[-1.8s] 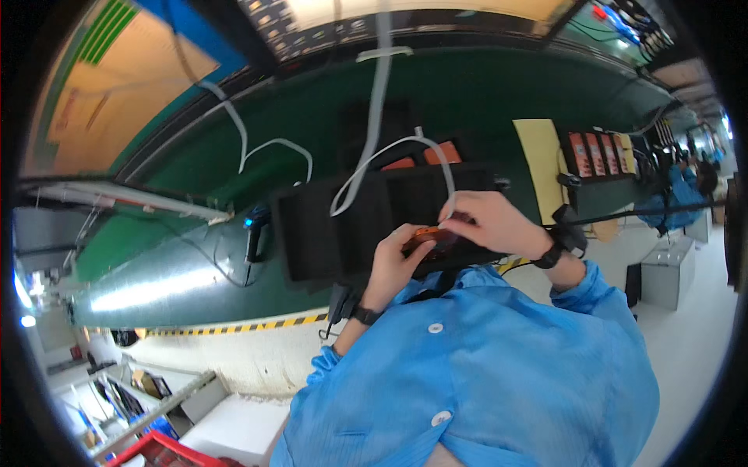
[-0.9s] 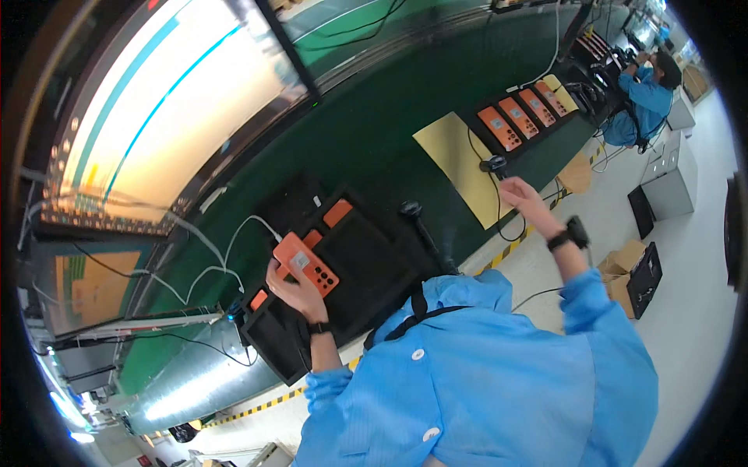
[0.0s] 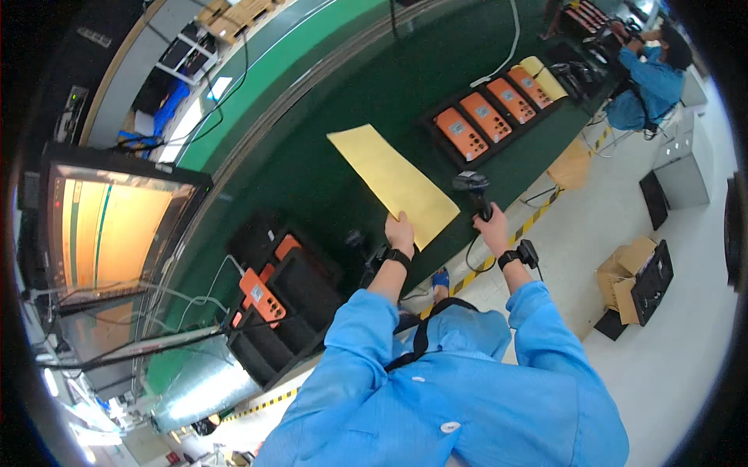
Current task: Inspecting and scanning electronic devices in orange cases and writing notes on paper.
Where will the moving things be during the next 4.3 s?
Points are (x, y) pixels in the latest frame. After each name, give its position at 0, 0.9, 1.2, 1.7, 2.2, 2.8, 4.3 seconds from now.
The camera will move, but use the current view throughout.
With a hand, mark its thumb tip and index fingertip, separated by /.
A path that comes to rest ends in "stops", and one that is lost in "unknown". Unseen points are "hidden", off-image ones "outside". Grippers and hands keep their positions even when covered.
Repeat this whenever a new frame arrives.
yellow paper sheet: (395, 184) (437, 247) (455, 286) (458, 387) (454, 382) (518, 450) (353, 437)
black barcode scanner: (476, 193) (451, 194) (442, 195) stops
left hand: (402, 213)/(401, 208) (410, 279)/(411, 267) (416, 295)/(427, 285) (447, 371)/(453, 365) (444, 369)/(451, 353) (526, 438)/(529, 429) (308, 402)/(313, 393)
right hand: (475, 219)/(481, 211) (463, 251)/(458, 242) (485, 275)/(479, 265) (505, 377)/(499, 366) (460, 401)/(466, 392) (520, 463)/(523, 453) (416, 431)/(409, 418)

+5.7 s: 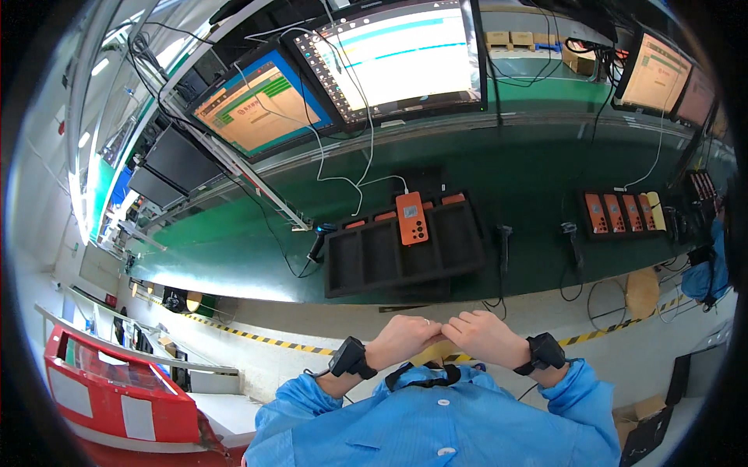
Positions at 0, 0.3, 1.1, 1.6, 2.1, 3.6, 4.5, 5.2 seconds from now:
yellow paper sheet: (442, 349) (426, 322) (378, 266) (388, 270) (396, 273) (583, 293) (577, 222) (600, 218)
left hand: (442, 339)/(435, 334) (423, 322)/(412, 318) (332, 253)/(331, 253) (378, 272)/(374, 268) (373, 252)/(376, 254) (551, 257)/(547, 261) (558, 207)/(556, 208) (590, 186)/(589, 192)
right hand: (456, 340)/(456, 334) (445, 321)/(448, 314) (439, 261)/(459, 261) (409, 275)/(411, 269) (423, 268)/(443, 277) (618, 259)/(606, 260) (606, 200)/(604, 187) (599, 188)/(601, 183)

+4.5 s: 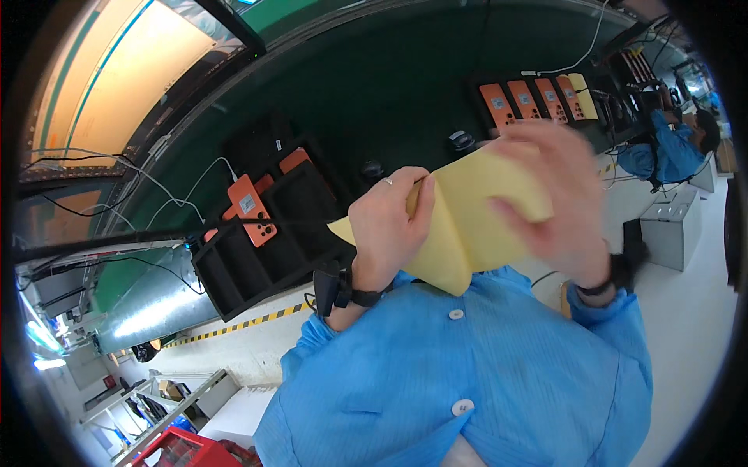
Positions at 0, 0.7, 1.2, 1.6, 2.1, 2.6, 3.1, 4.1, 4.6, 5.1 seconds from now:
yellow paper sheet: (462, 222) (508, 192) (487, 152) (484, 170) (512, 169) (592, 182) (456, 160) (422, 185) stops
yellow paper sheet: hidden hidden hidden hidden (438, 197) (417, 150) (392, 148) (406, 133) stops
black barcode scanner: (462, 142) (462, 142) (462, 142) (462, 142) (462, 142) (462, 142) (462, 142) (462, 142) (480, 140) (481, 146)
black barcode scanner: (373, 172) (373, 172) (373, 172) (373, 172) (373, 172) (373, 172) (373, 172) (373, 172) (358, 175) (362, 183)
left hand: (427, 181)/(425, 180) (487, 129)/(485, 135) (446, 107)/(445, 114) (438, 115)/(435, 123) (416, 119)/(415, 127) (411, 94)/(404, 96) (423, 187)/(419, 175) (388, 201)/(358, 179) (374, 189)/(343, 171) (418, 224)/(413, 199)
right hand: (519, 187)/(516, 160) (505, 132)/(508, 124) (528, 85)/(514, 91) (532, 103)/(518, 104) (563, 151)/(551, 149) (628, 191)/(618, 182) (481, 155)/(468, 155) (448, 177)/(449, 165) (479, 154)/(488, 140) outside

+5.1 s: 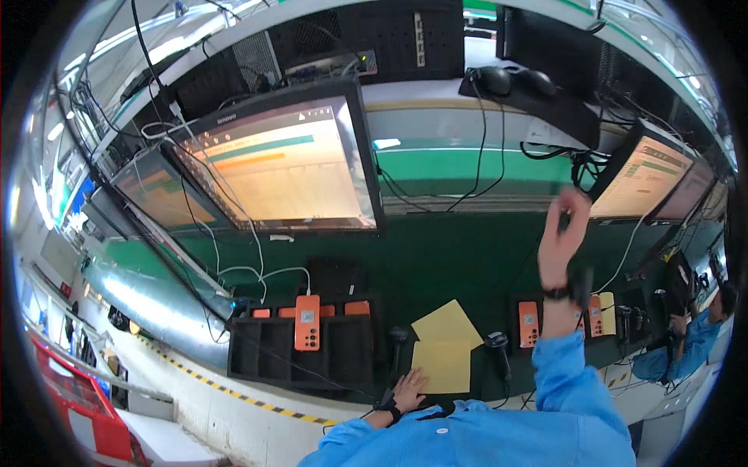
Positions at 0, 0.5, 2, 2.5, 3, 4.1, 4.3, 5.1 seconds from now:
black computer mouse: (535, 83) (543, 65) (557, 63) (555, 66) (545, 72) (541, 71) (542, 65) hidden
left hand: (423, 397)/(429, 377) (431, 397)/(435, 376) (441, 395)/(447, 383) (267, 424)/(293, 399) unknown
right hand: (555, 207)/(563, 196) (539, 72)/(538, 65) (553, 67)/(548, 61) (550, 70)/(549, 63) (534, 72)/(540, 68) (533, 69)/(537, 63) (533, 72)/(537, 68) (573, 72)/(578, 61)

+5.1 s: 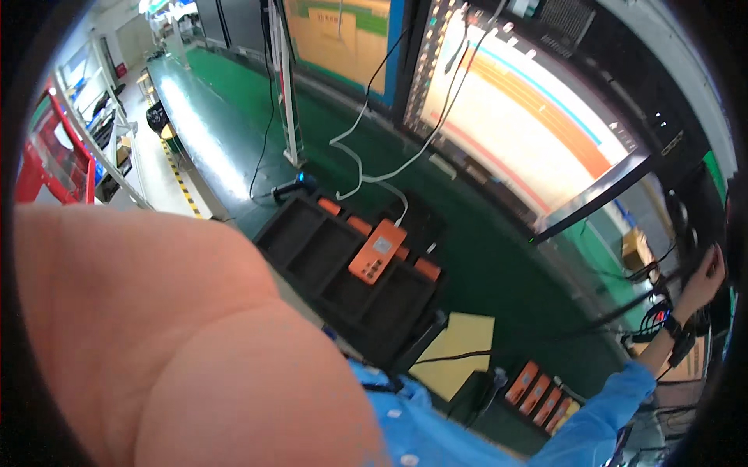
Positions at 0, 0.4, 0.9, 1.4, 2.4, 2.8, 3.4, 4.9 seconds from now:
orange phone: (378, 251) (378, 251) (378, 251) (374, 254) (331, 243) stops
orange phone: (428, 270) (428, 270) (428, 270) (428, 270) (428, 270) (428, 270) (428, 270) (422, 298)
white charging cable: (392, 187) (392, 187) (393, 186) (391, 185) (458, 296) (458, 296) (458, 296) (482, 257)
black barcode scanner: (428, 332) (428, 332) (428, 332) (428, 332) (440, 331) (432, 305) (445, 328) (430, 331)
black compartment tray: (345, 274) (345, 274) (345, 274) (345, 274) (332, 260) (323, 246) (322, 240) (322, 240)
left hand: (256, 437)/outside (228, 193)/(201, 179) (338, 270)/(340, 252) (373, 247)/(374, 222) (354, 232)/(351, 224) (373, 230)/(374, 218) (423, 277)/(423, 260) (426, 292)/(425, 284)
right hand: (709, 259)/(714, 255) (413, 255)/(430, 239) (396, 225)/(410, 230) (392, 219)/(396, 228) (429, 340)/(432, 338) (426, 321)/(425, 320) (429, 335)/(439, 333) (445, 283)/(449, 284)

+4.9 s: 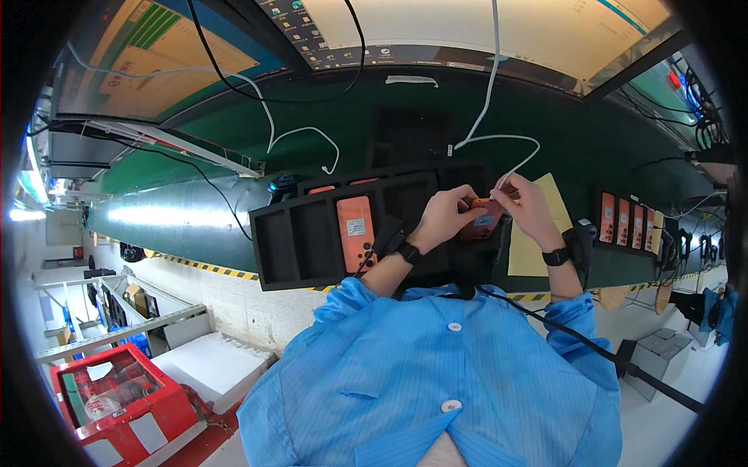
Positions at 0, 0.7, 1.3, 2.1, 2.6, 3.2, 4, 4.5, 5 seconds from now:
orange phone: (482, 219) (465, 185) stops
white charging cable: (514, 138) (442, 98) (427, 90) stops
red pen: hidden hidden hidden hidden (583, 253) (526, 265) (521, 260) (518, 251) (512, 255)
left hand: (482, 212)/(474, 203) (457, 163)/(451, 152) (484, 316)/(468, 318) (535, 320)/(529, 316) (580, 268)/(581, 277) (527, 270)/(524, 262) (524, 266)/(522, 258) (519, 258)/(516, 254) (519, 256)/(518, 248)
right hand: (495, 193)/(500, 189) (586, 244)/(570, 242) outside unknown

